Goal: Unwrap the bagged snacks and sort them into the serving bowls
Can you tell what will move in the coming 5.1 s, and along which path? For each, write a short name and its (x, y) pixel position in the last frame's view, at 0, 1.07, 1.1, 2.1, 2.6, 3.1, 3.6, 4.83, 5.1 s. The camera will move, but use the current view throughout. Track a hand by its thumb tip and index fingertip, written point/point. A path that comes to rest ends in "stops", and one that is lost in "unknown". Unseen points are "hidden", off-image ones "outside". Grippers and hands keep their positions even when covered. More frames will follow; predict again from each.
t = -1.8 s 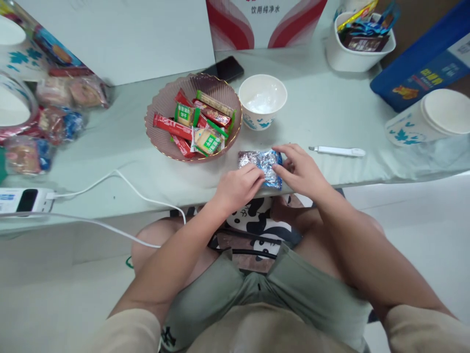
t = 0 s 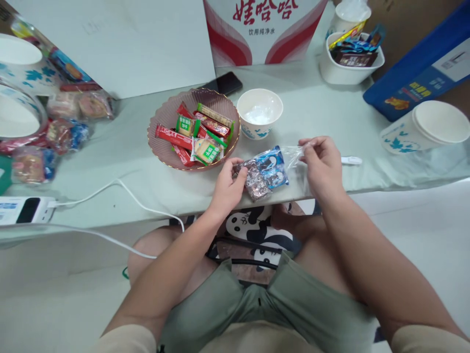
blue and brown snack packets: (264, 173) (275, 166) (275, 167) (290, 170) (281, 173) (276, 170) (275, 171) (272, 175) (280, 167)
clear plastic wrap sheet: (276, 166) (294, 165) (294, 165) (305, 168) (302, 163) (278, 169) (281, 169) (276, 181) (261, 181)
left hand: (245, 169)/(243, 162) (267, 188)/(264, 180) (270, 188)/(265, 178) (252, 172)/(250, 178) (263, 170)/(256, 180) (240, 176)/(238, 182) (233, 174)/(233, 179) (263, 184)/(257, 185) (255, 169)/(249, 174)
right hand: (304, 147)/(305, 148) (323, 165)/(318, 164) (317, 167)/(312, 164) (331, 174)/(322, 167) (281, 184)/(273, 167) (283, 179)/(275, 171) (288, 197)/(283, 201) (263, 191)/(276, 155) (279, 167)/(282, 144)

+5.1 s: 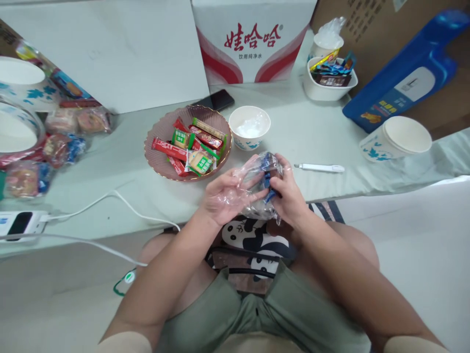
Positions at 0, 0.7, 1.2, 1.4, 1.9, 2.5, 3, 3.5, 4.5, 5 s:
blue and brown snack packets: (270, 176) (266, 183) (274, 162) (248, 138) (196, 138) stops
clear plastic wrap sheet: (251, 190) (212, 186) (96, 180) (64, 180) (17, 237) (186, 213) (197, 210) (200, 193) (194, 190) (210, 186)
left hand: (244, 180)/(240, 185) (182, 141)/(181, 161) outside outside outside (83, 196)/(89, 204) (111, 173)/(114, 176) (143, 164)/(134, 165) (150, 155)/(141, 165) (158, 161)/(152, 164)
right hand: (267, 177)/(271, 155) (291, 163)/(261, 164) (302, 148)/(269, 148) (261, 114)/(240, 115) (212, 180)/(219, 156) (248, 177)/(255, 184) (245, 188)/(244, 188) (268, 169)/(271, 173) (242, 182)/(244, 189) (269, 171)/(268, 177)

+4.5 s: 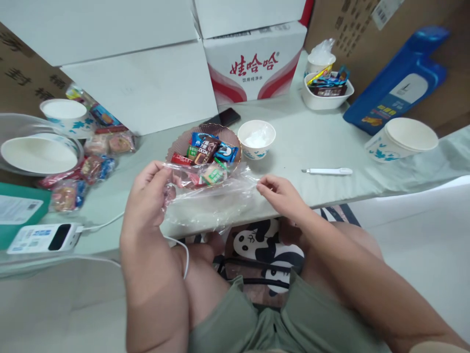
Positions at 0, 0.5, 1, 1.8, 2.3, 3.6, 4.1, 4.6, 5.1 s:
clear plastic wrap sheet: (211, 194) (226, 191) (251, 169) (271, 174) (276, 186) (304, 182) (309, 188) (299, 186) (291, 195)
left hand: (176, 165)/(168, 174) (180, 170)/(175, 174) (266, 199)/(267, 196) (251, 211)/(255, 216) (303, 240)/(295, 234) (276, 199)/(267, 193) (259, 186)/(259, 189) (267, 204)/(261, 214) (252, 210)/(249, 218)
right hand: (254, 186)/(256, 193) (279, 174)/(279, 179) (291, 166)/(293, 166) (313, 150)/(310, 150) (312, 173)/(310, 163) (346, 160)/(341, 153) (350, 160)/(353, 145) (275, 194)/(270, 180) (283, 185)/(278, 172)

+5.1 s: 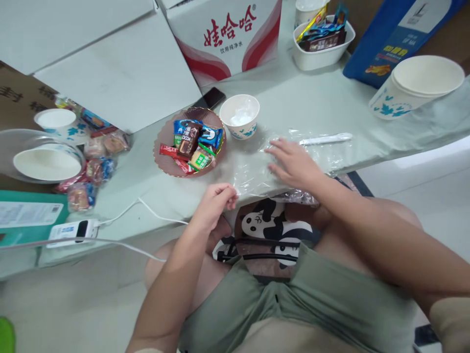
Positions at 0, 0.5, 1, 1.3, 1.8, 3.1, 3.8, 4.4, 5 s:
clear plastic wrap sheet: (278, 172) (284, 175) (292, 184) (287, 175) (283, 187) (276, 186) (268, 209) (268, 202) (261, 186)
left hand: (236, 192)/(235, 200) (242, 188)/(238, 193) (254, 210)/(256, 187) (235, 182)/(233, 184) (235, 170)/(230, 179) (238, 181)/(232, 171) (259, 189)/(251, 187) (243, 175)/(244, 171) (258, 181)/(251, 172)
right hand: (271, 163)/(266, 150) (300, 198)/(292, 197) (335, 213)/(325, 212) (340, 186)/(342, 186) (348, 164)/(357, 170) (276, 199)/(268, 190) (272, 182)/(265, 184) (280, 172)/(276, 173) (274, 178)/(274, 164)

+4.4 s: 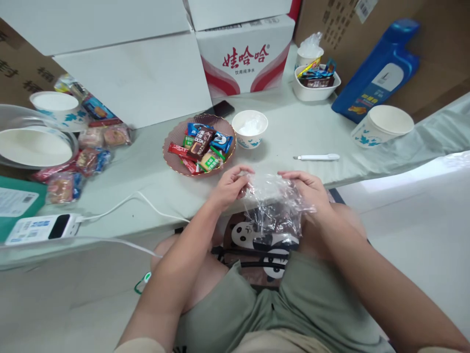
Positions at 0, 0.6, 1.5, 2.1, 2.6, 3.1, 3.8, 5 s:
clear plastic wrap sheet: (273, 204) (267, 189) (269, 188) (272, 189) (263, 122) (239, 128) hidden hidden
plastic-wrapped reddish snack packet: (117, 135) (117, 135) (117, 135) (117, 135) (117, 135) (117, 135) (113, 143) (244, 160)
left hand: (253, 177)/(252, 174) (267, 183)/(258, 177) (257, 189)/(254, 180) (277, 191)/(274, 186) (194, 166)/(196, 162) (120, 163)/(117, 166) (82, 180)/(89, 185) (238, 168)/(243, 154)

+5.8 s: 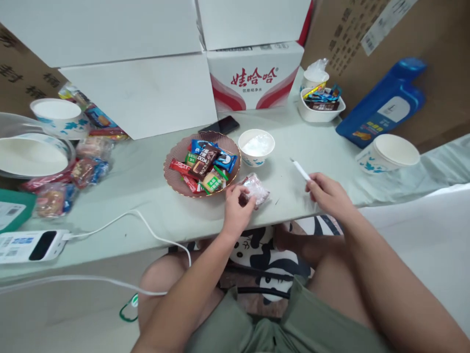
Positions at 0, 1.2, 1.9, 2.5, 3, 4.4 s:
plastic-wrapped reddish snack packet: (254, 189) (264, 200) (271, 200) (275, 203) (272, 202) hidden
white utility knife: (305, 175) (311, 172) (315, 178) (315, 178) (315, 178) hidden
left hand: (255, 200)/(251, 193) (258, 198)/(251, 199) (241, 200)/(243, 192) (261, 220)/(259, 225) (255, 210)/(247, 200) (249, 190)/(250, 202)
right hand: (312, 183)/(309, 185) (304, 183)/(297, 174) (324, 188)/(318, 182) (290, 231)/(289, 236) (297, 212)/(297, 214) unknown

